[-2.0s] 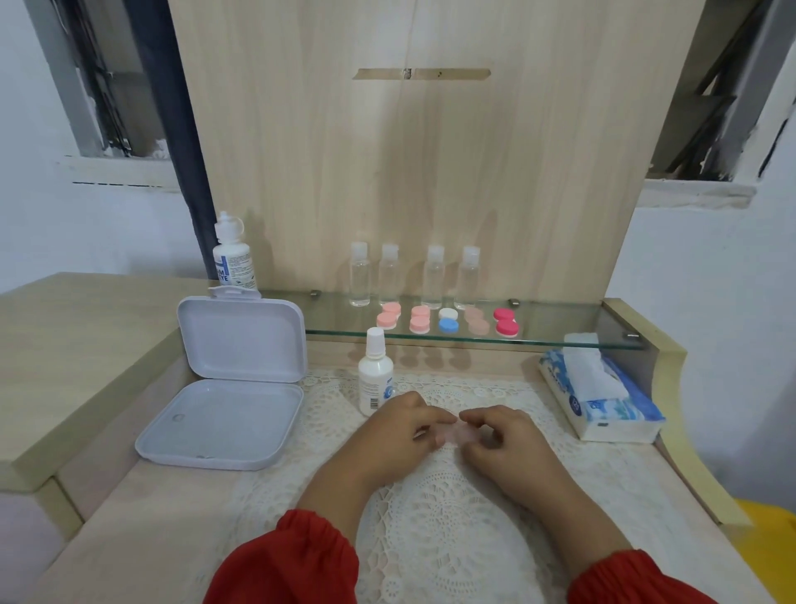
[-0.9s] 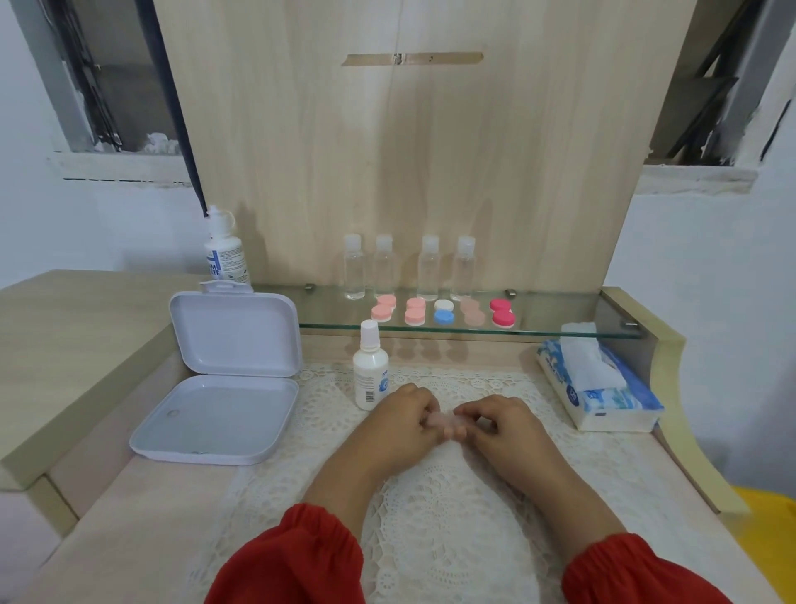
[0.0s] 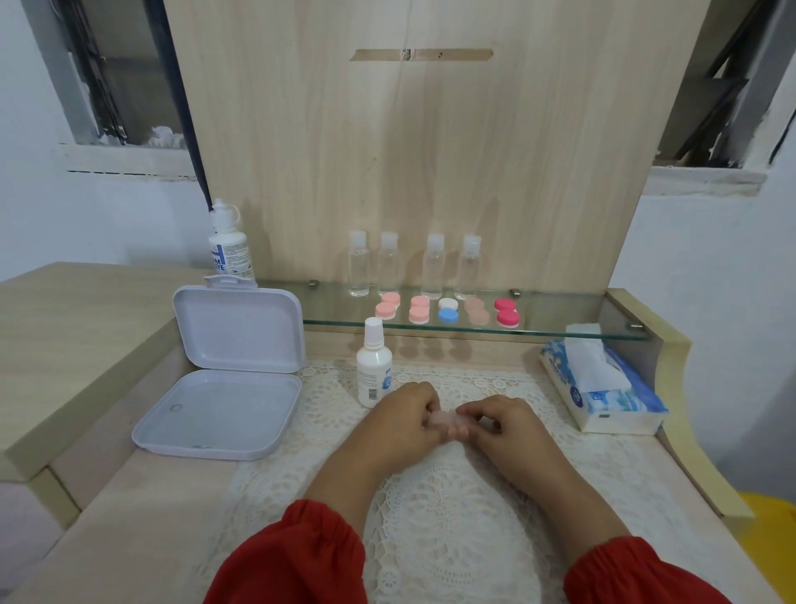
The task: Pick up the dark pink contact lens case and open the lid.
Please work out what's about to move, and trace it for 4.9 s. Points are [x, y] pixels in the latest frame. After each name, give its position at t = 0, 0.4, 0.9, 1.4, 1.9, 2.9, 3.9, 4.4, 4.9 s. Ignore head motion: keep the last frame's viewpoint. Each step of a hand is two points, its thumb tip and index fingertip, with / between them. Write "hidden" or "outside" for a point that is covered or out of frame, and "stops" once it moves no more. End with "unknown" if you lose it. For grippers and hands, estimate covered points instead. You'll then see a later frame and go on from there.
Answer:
dusky pink lens case cap: [438, 418] [438, 416] [436, 417] [439, 418] [437, 418] [439, 416] [451, 401] stops
left hand: [463, 424]/[445, 408] [450, 419]/[451, 393] [455, 419]/[448, 405] [446, 415]/[453, 397] [448, 416]/[447, 395] [453, 420]/[451, 397] [424, 388]/[438, 374] [449, 424]/[440, 405] [447, 421]/[444, 400]
right hand: [452, 423]/[450, 412] [453, 423]/[449, 413] [452, 423]/[448, 413] [454, 421]/[450, 412] [451, 422]/[449, 413] [452, 423]/[449, 413] [453, 421]/[448, 409] [446, 433]/[461, 418] [443, 435]/[467, 413]

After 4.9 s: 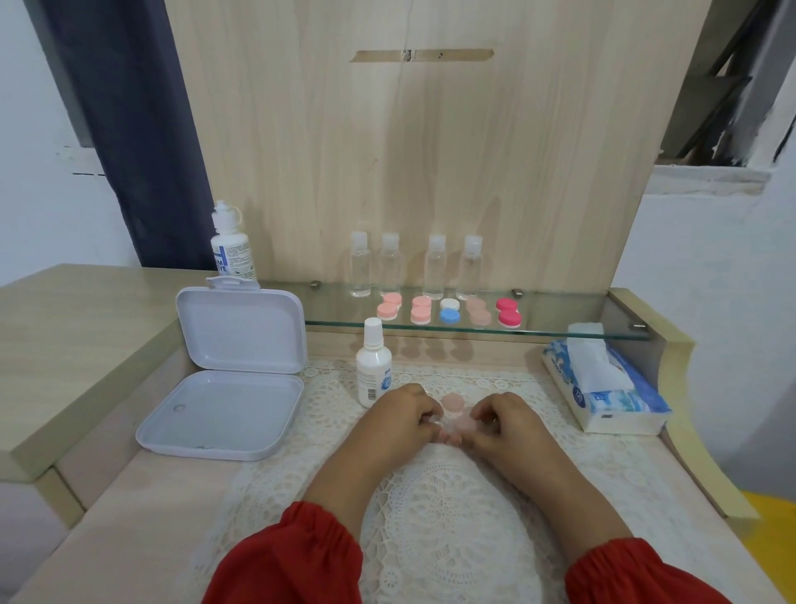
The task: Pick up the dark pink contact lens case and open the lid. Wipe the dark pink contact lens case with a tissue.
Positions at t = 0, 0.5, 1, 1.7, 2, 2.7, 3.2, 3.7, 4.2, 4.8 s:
translucent contact lens case base: [449, 423] [449, 423] [451, 424] [430, 417] [399, 417] [348, 392] [308, 373] [425, 429] [440, 427] [440, 427]
dusky pink lens case cap: [465, 423] [464, 424] [467, 422] [481, 409] [478, 409] stops
white tissue sheet: [593, 361] [593, 361] [593, 361] [593, 361] [593, 361] [593, 361] [593, 361] [593, 361] [595, 358] [578, 356]
left hand: [449, 422]/[446, 401] [449, 422]/[445, 401] [445, 419]/[445, 401] [442, 416]/[436, 402] [415, 419]/[407, 400] [227, 410]/[244, 390] [310, 376]/[294, 373] [444, 427]/[426, 406] [607, 371]/[578, 397] [534, 336]/[534, 344]
right hand: [444, 435]/[468, 414] [458, 434]/[454, 413] [442, 434]/[465, 408] [478, 412]/[485, 384] [480, 408]/[478, 395] [478, 403]/[481, 394] [501, 400]/[487, 387] [558, 404]/[543, 389] [592, 402]/[654, 381] [597, 404]/[648, 379]

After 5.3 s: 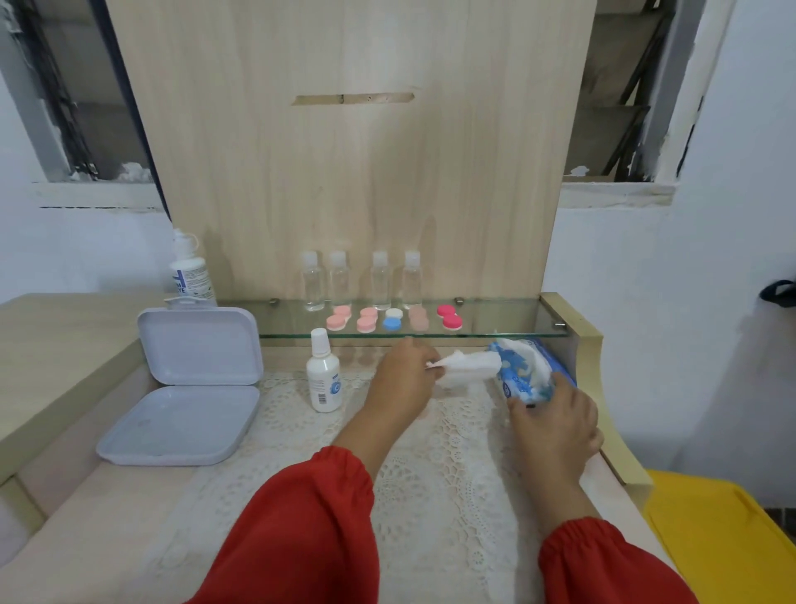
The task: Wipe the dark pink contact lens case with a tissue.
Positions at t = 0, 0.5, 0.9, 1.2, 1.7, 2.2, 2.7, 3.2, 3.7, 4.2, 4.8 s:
translucent contact lens case base: [374, 421] [374, 421] [385, 425] [385, 423] [385, 426] [389, 427] [389, 428] [389, 430] [393, 428] [400, 426] [388, 428]
white tissue sheet: [465, 366] [363, 396] [379, 425] [375, 413] [376, 422] [377, 418] [380, 424] [381, 417] [384, 418] [387, 419] [373, 405]
left hand: [436, 363]/[438, 355] [354, 392]/[348, 389] [375, 420]/[387, 402] [379, 412]/[380, 401] [380, 422]/[380, 414] [383, 425]/[380, 410] [382, 424]/[383, 406] [368, 408]/[372, 396] [382, 416]/[386, 401] [397, 421]/[398, 402] [385, 400]/[382, 388]
right hand: [517, 401]/[555, 374] [402, 413]/[398, 385] [388, 421]/[393, 384] [388, 424]/[394, 392] [384, 426]/[395, 395] [396, 430]/[403, 388] [390, 436]/[404, 390] [392, 436]/[404, 395] [392, 435]/[406, 392] [387, 436]/[408, 387] [387, 440]/[407, 388]

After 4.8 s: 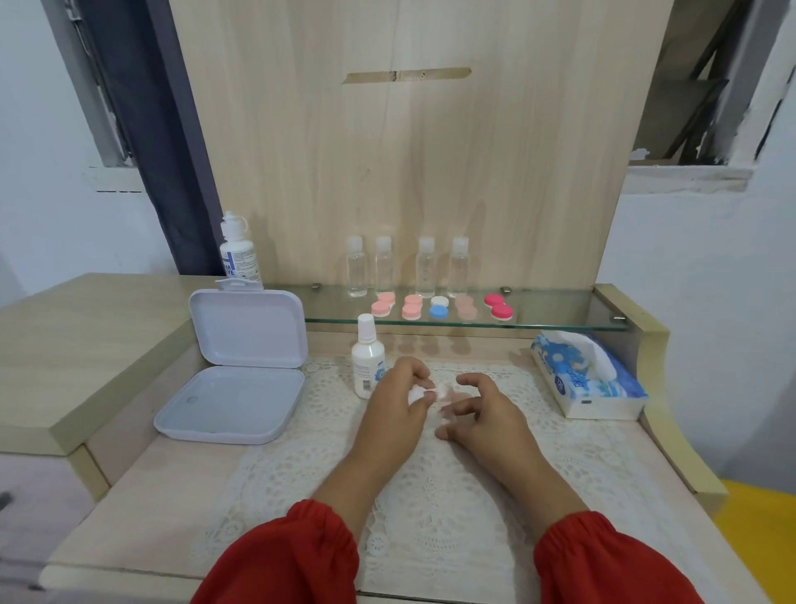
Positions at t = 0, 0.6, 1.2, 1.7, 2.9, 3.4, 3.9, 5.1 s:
translucent contact lens case base: [438, 418] hidden hidden [438, 419] [444, 409] [470, 386] [455, 382] [448, 384]
white tissue sheet: [420, 394] hidden hidden [422, 402] [421, 397] [415, 384] [426, 384] [445, 379]
left hand: [432, 390]/[432, 377] [446, 399]/[454, 382] [439, 404]/[453, 384] [421, 397]/[430, 383] [430, 384]/[434, 389] [411, 393]/[422, 369] [419, 374]/[424, 377] [446, 392]/[446, 367]
right hand: [434, 430]/[453, 378] [437, 429]/[453, 382] [436, 429]/[452, 387] [434, 431]/[453, 388] [451, 416]/[455, 386] [463, 388]/[479, 367] [444, 396]/[470, 362] [446, 399]/[463, 362]

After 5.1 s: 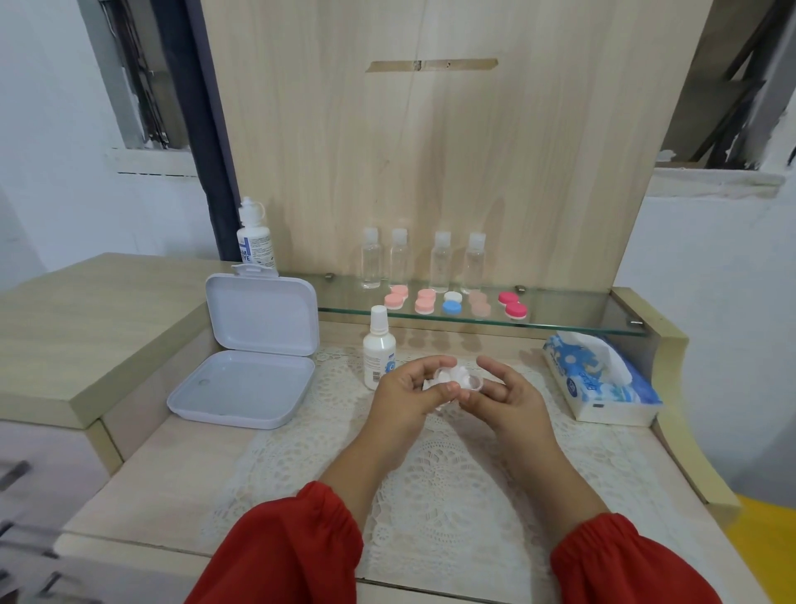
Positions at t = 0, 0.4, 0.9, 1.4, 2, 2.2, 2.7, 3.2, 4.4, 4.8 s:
translucent contact lens case base: [459, 380] [455, 381] [452, 388] [451, 386] [448, 382] [445, 381] stops
white tissue sheet: [456, 375] [459, 376] [463, 386] [465, 394] [457, 373] [461, 365] [469, 358] [459, 369] [464, 374] [478, 383]
left hand: [457, 388]/[458, 362] [457, 385]/[453, 360] [467, 402]/[465, 366] [459, 395]/[458, 370] [449, 390]/[447, 370] [448, 391]/[449, 368] [437, 384]/[441, 363] [445, 389]/[449, 366] [447, 382]/[456, 369] [443, 379]/[445, 363]
right hand: [456, 394]/[475, 359] [471, 387]/[479, 363] [479, 385]/[477, 372] [479, 384]/[480, 367] [454, 393]/[456, 379] [456, 394]/[455, 384] [473, 381]/[476, 375] [467, 401]/[458, 393] [455, 396]/[463, 364] [483, 368]/[475, 363]

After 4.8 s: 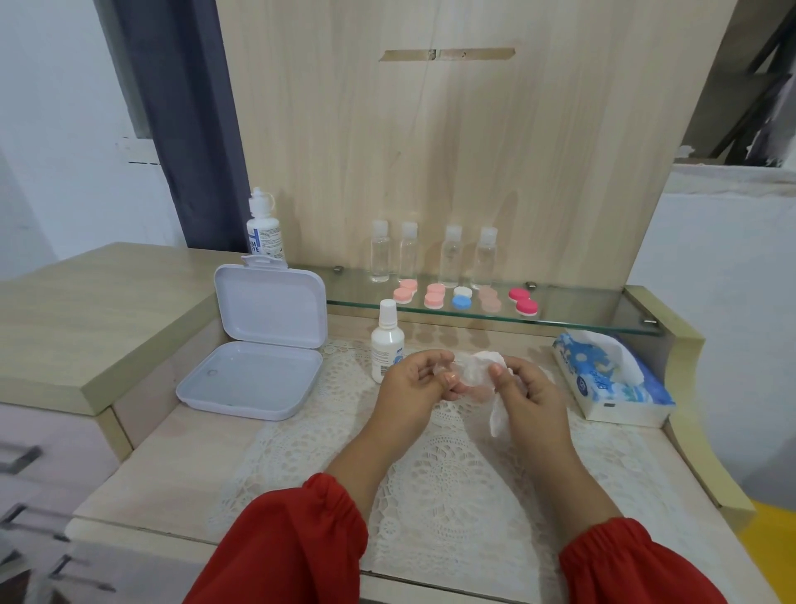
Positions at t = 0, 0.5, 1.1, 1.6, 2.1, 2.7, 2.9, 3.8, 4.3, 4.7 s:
translucent contact lens case base: [453, 371] [450, 374] [456, 376] [455, 375] [463, 375] [465, 371] [474, 379] [482, 369] [476, 367] [476, 367]
white tissue sheet: [488, 380] [465, 384] [480, 396] [477, 405] [485, 399] [495, 393] [479, 404] [477, 385] [459, 376] [464, 382]
left hand: [452, 375]/[454, 358] [457, 378]/[460, 361] [462, 382]/[464, 366] [457, 382]/[459, 364] [459, 380]/[462, 367] [461, 377]/[464, 359] [466, 388]/[471, 365] [466, 379]/[452, 353] [448, 377]/[454, 369] [452, 381]/[467, 380]
right hand: [493, 365]/[484, 359] [463, 386]/[456, 382] [482, 377]/[478, 378] [480, 392]/[468, 381] [496, 382]/[487, 355] [500, 378]/[484, 375] [487, 381]/[467, 377] [483, 373]/[480, 352] stops

